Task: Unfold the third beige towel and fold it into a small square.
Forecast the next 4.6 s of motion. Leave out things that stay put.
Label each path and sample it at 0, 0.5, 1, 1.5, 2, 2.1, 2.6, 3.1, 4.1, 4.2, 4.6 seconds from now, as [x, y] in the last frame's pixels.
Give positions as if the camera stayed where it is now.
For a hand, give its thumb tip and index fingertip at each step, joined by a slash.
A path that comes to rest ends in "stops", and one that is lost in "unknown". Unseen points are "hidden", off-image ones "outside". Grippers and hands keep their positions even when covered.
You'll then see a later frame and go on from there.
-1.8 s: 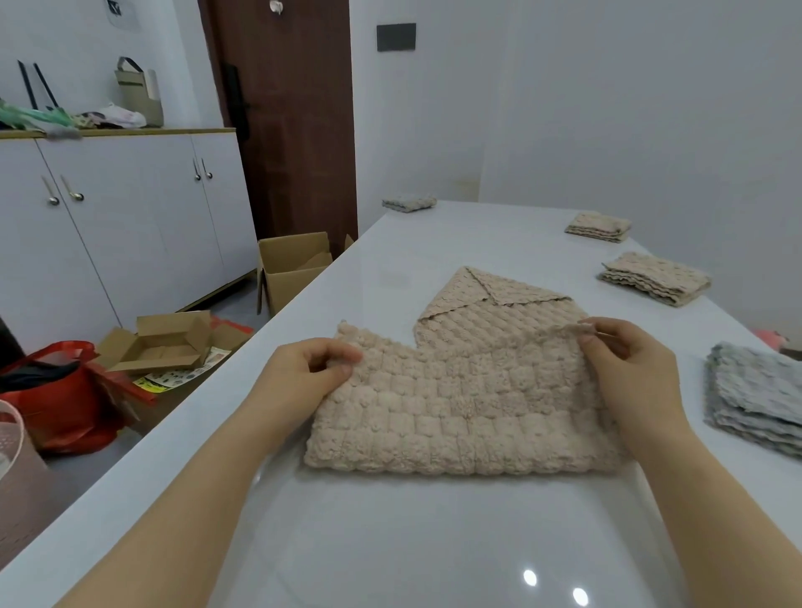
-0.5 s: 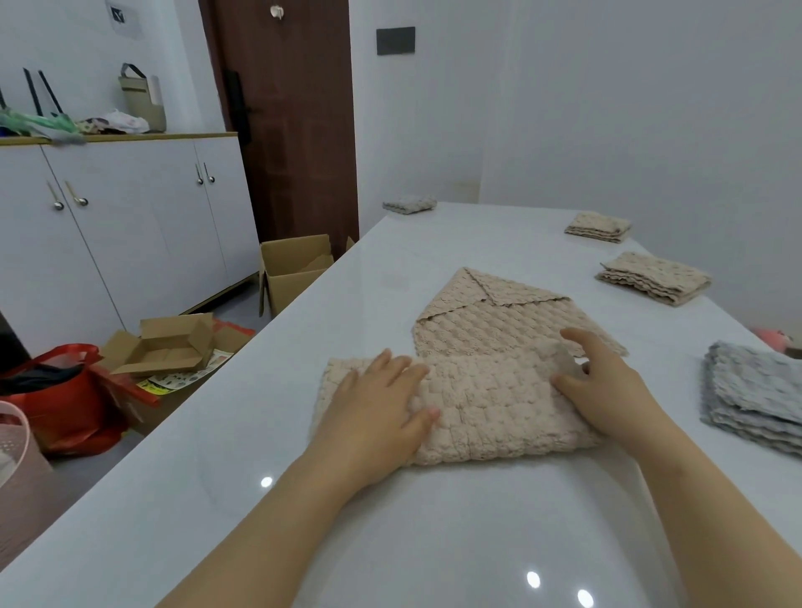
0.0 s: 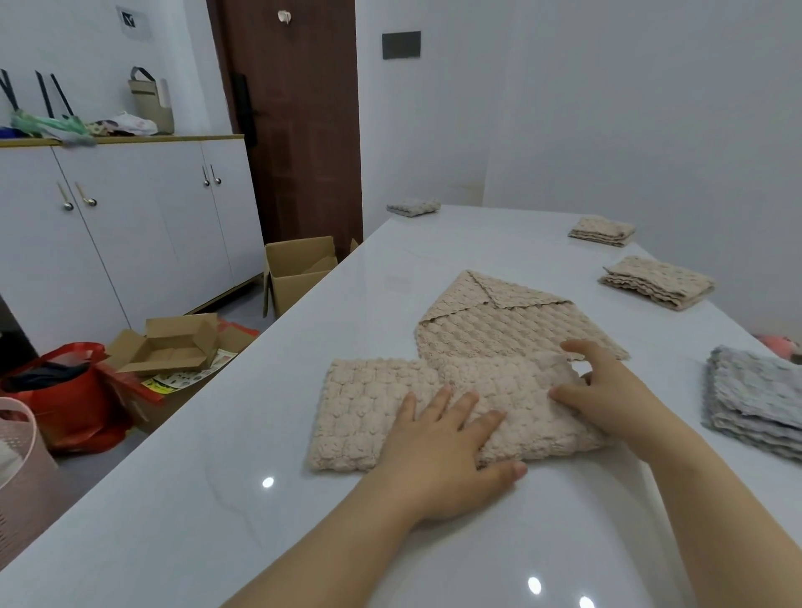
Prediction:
beige textured towel: [459, 407] [470, 401] [461, 396] [418, 410] [406, 411] [406, 411] [404, 411] [407, 413] [368, 406] [333, 396] [177, 349]
left hand: [518, 458]/[502, 400] [488, 420]/[480, 380] [429, 357]/[418, 324] [382, 348]/[375, 336] [398, 367]/[398, 363] [389, 376]/[393, 357] [362, 353]/[354, 330] [396, 405]/[398, 368] [317, 385]/[301, 391] [281, 374]/[269, 382] [132, 339]/[128, 337]
right hand: [549, 389]/[554, 343] [567, 350]/[577, 314] [535, 313]/[540, 279] [464, 342]/[461, 324] [433, 436]/[413, 422] [435, 434]/[413, 420] [431, 370]/[418, 337] [428, 407]/[425, 372] [395, 409]/[408, 412] [362, 396]/[374, 397] [197, 347]/[208, 348]

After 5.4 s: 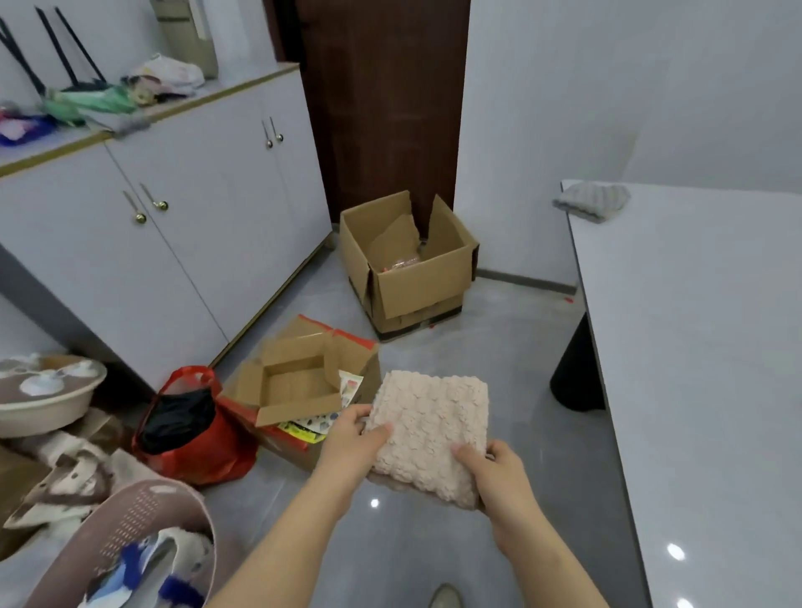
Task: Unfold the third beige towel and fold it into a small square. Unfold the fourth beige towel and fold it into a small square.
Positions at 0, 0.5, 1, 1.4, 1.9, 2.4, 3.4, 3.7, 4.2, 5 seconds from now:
beige textured towel: [429, 435] [546, 314] [629, 302] [643, 317] stops
left hand: [388, 421]/[381, 405] [518, 294]/[515, 285] [600, 279]/[606, 273] [607, 291]/[607, 280] [569, 350]/[572, 346] [497, 478]/[504, 476] outside outside outside outside
right hand: [453, 446]/[461, 445] [568, 321]/[568, 327] [647, 309]/[644, 317] [675, 331]/[698, 338] [634, 373]/[642, 366] [548, 524]/[550, 516] outside outside outside outside

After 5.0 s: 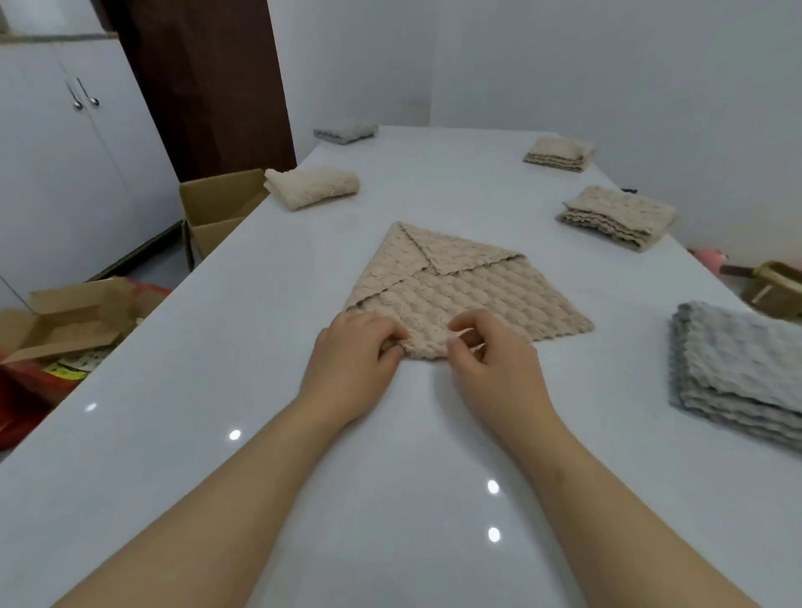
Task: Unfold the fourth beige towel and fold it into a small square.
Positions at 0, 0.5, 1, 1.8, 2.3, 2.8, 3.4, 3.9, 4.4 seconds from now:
beige textured towel: [451, 291] [418, 383] [410, 420] [403, 423] [406, 423] [392, 409] [398, 403] [407, 399] [401, 387]
left hand: [401, 338]/[408, 330] [319, 481]/[338, 494] [365, 374]/[363, 353] [360, 347]/[356, 351] [361, 330]/[361, 339] [246, 316]/[254, 322] [356, 360]/[335, 318] [342, 400]/[350, 361] [395, 579]/[380, 445]
right hand: [451, 334]/[443, 327] [416, 466]/[426, 458] [399, 374]/[397, 359] [423, 304]/[421, 310] [435, 301]/[429, 305] [447, 278]/[438, 276] [403, 333]/[405, 312] [466, 420]/[457, 409] outside/[440, 452]

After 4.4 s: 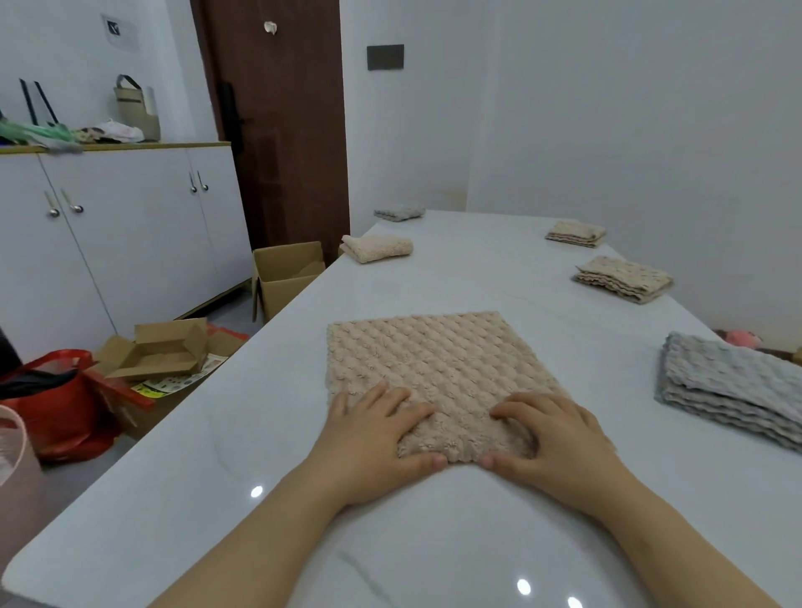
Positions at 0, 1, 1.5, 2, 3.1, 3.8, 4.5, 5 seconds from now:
beige textured towel: [446, 382] [444, 363] [437, 361] [446, 396] [442, 405] [442, 408] [436, 404] [433, 375]
left hand: [450, 461]/[436, 398] [349, 391]/[370, 364] [335, 344]/[354, 350] [331, 342]/[337, 364] [332, 335]/[335, 344] [344, 350]/[339, 348] [345, 342]/[342, 333] [324, 304]/[320, 307]
right hand: [488, 461]/[478, 401] [564, 398]/[545, 381] [567, 383]/[554, 370] [554, 388]/[546, 388] [549, 365]/[550, 372] [528, 370]/[532, 373] [522, 362]/[521, 347] [541, 335]/[541, 326]

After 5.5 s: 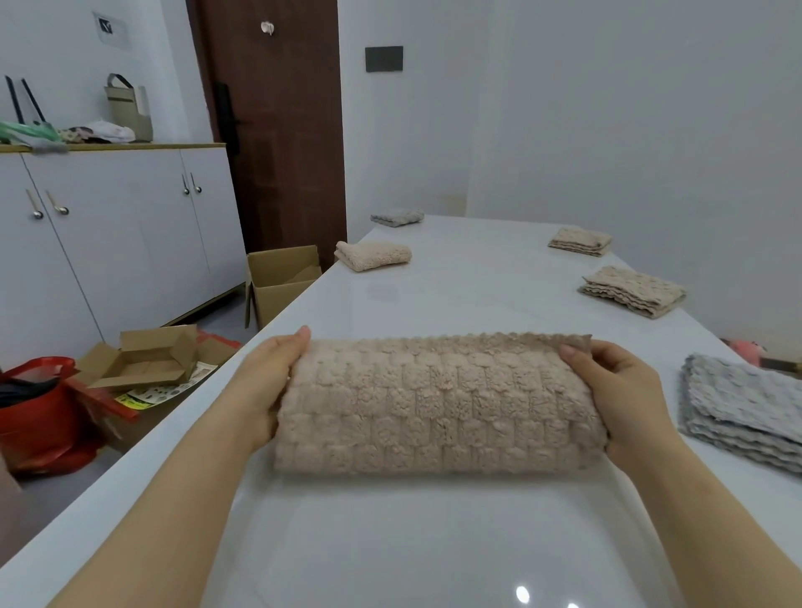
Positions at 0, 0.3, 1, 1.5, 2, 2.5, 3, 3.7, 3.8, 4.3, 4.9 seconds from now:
beige textured towel: [439, 406] [461, 417] [454, 419] [458, 414] [459, 410] [459, 412] [488, 413] [427, 411] stops
left hand: [314, 323]/[323, 343] [350, 386]/[362, 365] [368, 393]/[347, 363] [470, 423]/[458, 374] [477, 422]/[459, 380] [466, 415]/[449, 378] [415, 379]/[417, 358] [395, 338]/[407, 335] [403, 334]/[413, 327] [406, 377]/[412, 345] [374, 355]/[378, 332]
right hand: [559, 347]/[561, 346] [555, 352]/[556, 337] [534, 397]/[566, 354] [562, 408]/[569, 365] [554, 367]/[555, 369] [533, 388]/[531, 374] [582, 362]/[576, 355] [458, 402]/[438, 353] [445, 401]/[432, 369] [413, 437]/[408, 424] [467, 386]/[456, 373]

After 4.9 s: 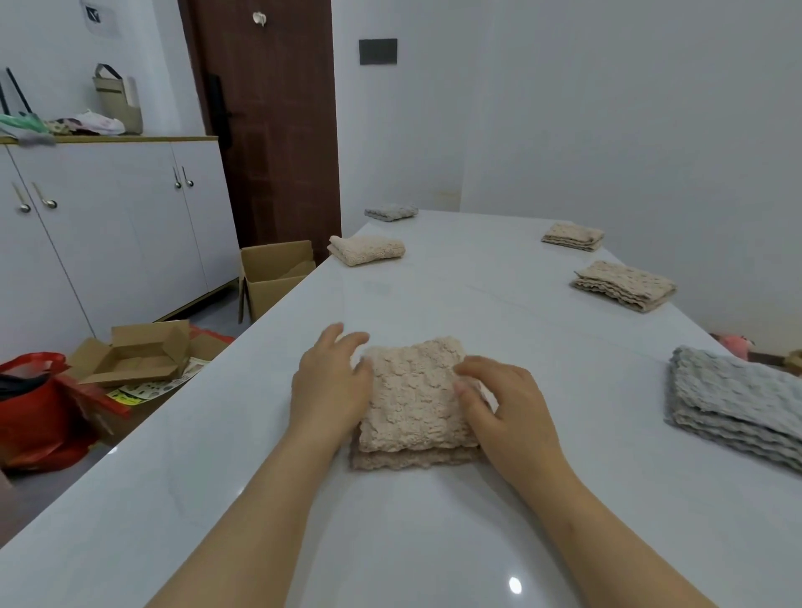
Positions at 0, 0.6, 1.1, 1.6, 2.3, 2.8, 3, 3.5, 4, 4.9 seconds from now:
beige textured towel: [415, 402] [421, 405] [420, 405] [426, 374] [387, 403] [258, 343] [260, 321] [268, 341] [259, 335] [276, 330]
left hand: [365, 348]/[369, 325] [405, 395]/[400, 365] [405, 420]/[376, 396] [378, 365]/[363, 344] [338, 395]/[324, 367] [225, 330]/[249, 299] [228, 305]/[256, 278] [243, 318]/[258, 303] [248, 310]/[261, 307] [279, 310]/[303, 311]
right hand: [457, 378]/[447, 366] [442, 395]/[438, 374] [451, 416]/[471, 419] [439, 413]/[451, 362] [408, 390]/[409, 381] [274, 335]/[289, 327] [263, 324]/[278, 326] [295, 339]/[327, 342] [258, 341]/[311, 361] [261, 335]/[286, 367]

